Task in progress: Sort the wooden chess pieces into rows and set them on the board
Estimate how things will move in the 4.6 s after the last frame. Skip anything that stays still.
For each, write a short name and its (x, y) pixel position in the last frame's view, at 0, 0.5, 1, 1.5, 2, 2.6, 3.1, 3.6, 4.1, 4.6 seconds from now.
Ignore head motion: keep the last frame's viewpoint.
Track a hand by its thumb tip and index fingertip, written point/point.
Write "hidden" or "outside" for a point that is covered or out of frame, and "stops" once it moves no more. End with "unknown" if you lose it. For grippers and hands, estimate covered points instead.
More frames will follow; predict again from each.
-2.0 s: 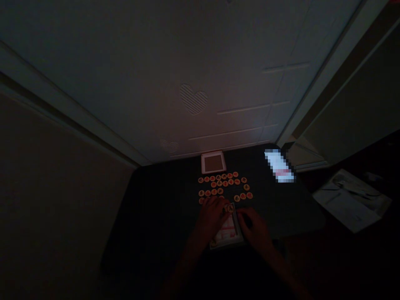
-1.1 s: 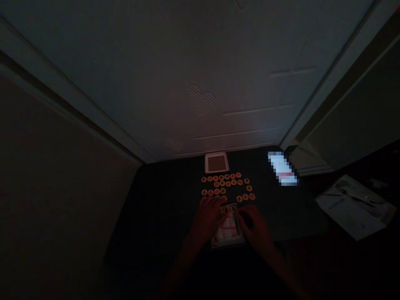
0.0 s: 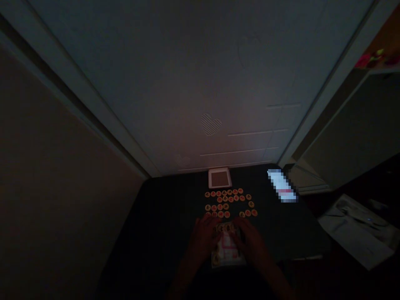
left hand: (219, 234)/(222, 223) (207, 225)/(208, 222) (210, 233)/(209, 235) (210, 233)/(209, 235) (211, 235)/(210, 236) (210, 232)/(210, 234) stops
right hand: (235, 234)/(232, 223) (243, 228)/(240, 221) (241, 234)/(240, 230) (241, 235)/(241, 233) stops

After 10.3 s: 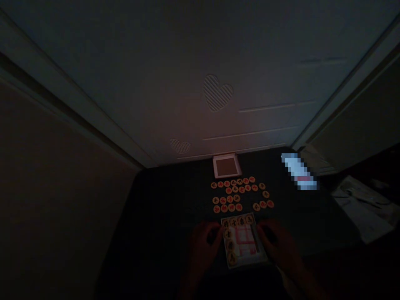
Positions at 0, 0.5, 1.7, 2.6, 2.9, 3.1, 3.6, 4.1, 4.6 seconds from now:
right hand: (260, 230)/(258, 229) (268, 193)/(269, 191) (269, 192)/(271, 192) stops

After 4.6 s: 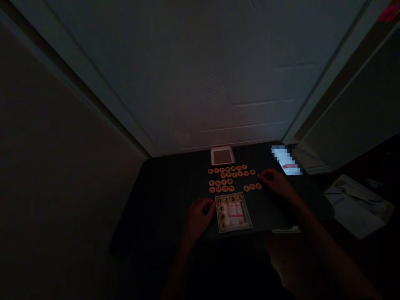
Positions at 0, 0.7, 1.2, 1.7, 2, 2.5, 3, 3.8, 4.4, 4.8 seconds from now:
round wooden chess piece: (260, 176) (260, 174) (260, 174) (258, 180) (233, 206) hidden hidden (228, 223) stops
left hand: (214, 204)/(214, 205) (214, 204)/(214, 206) (213, 204)/(214, 205) (214, 205)/(215, 206) (215, 207)/(215, 205) (219, 213)/(220, 210) (219, 212)/(219, 210) (215, 208)/(216, 204) (206, 188)/(208, 186) (207, 183)/(209, 181)
right hand: (260, 176)/(261, 178) (260, 176)/(261, 175) (260, 176)/(261, 174) (257, 183)/(259, 179) (236, 213)/(236, 212) (234, 224)/(232, 224) (234, 230)/(229, 230) (267, 196)/(266, 193) (274, 188)/(273, 187) (273, 186)/(272, 185)

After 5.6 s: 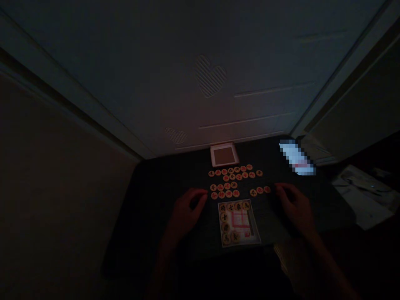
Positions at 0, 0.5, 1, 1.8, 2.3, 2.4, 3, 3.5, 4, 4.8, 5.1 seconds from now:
round wooden chess piece: (253, 193) (253, 192) (251, 190) (254, 216) (247, 233) stops
left hand: (205, 197)/(207, 194) (204, 200)/(207, 197) (204, 202)/(207, 199) (238, 248)/(240, 237) (237, 249)/(240, 241) (238, 249)/(239, 241) (239, 248)/(240, 240) (226, 218)/(219, 214) (226, 219)/(221, 218) (226, 218)/(220, 218) (222, 212)/(217, 213)
right hand: (279, 190)/(276, 186) (257, 198)/(251, 194) (255, 197)/(249, 191) (257, 223)/(249, 215) (250, 237)/(244, 235) (250, 238)/(244, 236) (249, 240)/(242, 241) (258, 220)/(253, 219) (255, 216)/(254, 212) (244, 208)/(243, 197) (247, 205)/(246, 197)

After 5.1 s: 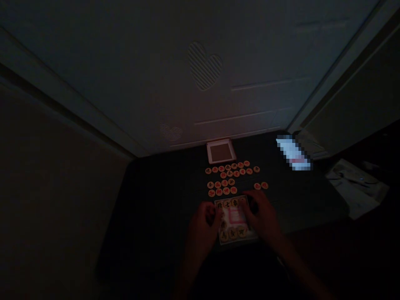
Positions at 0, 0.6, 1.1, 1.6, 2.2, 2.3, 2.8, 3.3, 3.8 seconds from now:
round wooden chess piece: (211, 185) (210, 185) (197, 187) (197, 193) (209, 203) (212, 203) (229, 205) (242, 213) (250, 213)
left hand: (219, 210)/(215, 210) (209, 184)/(208, 183) (197, 187)/(196, 185) (197, 195)/(197, 191) (209, 202)/(208, 199) (210, 202)/(211, 198) (227, 208)/(229, 201) (244, 217)/(245, 213) (248, 218)/(251, 212)
right hand: (244, 202)/(243, 194) (246, 201)/(244, 195) (247, 201)/(244, 195) (246, 201)/(244, 195) (246, 200)/(244, 195) (246, 200)/(244, 195) (249, 200)/(245, 195) (258, 211)/(252, 206) (253, 218)/(249, 211)

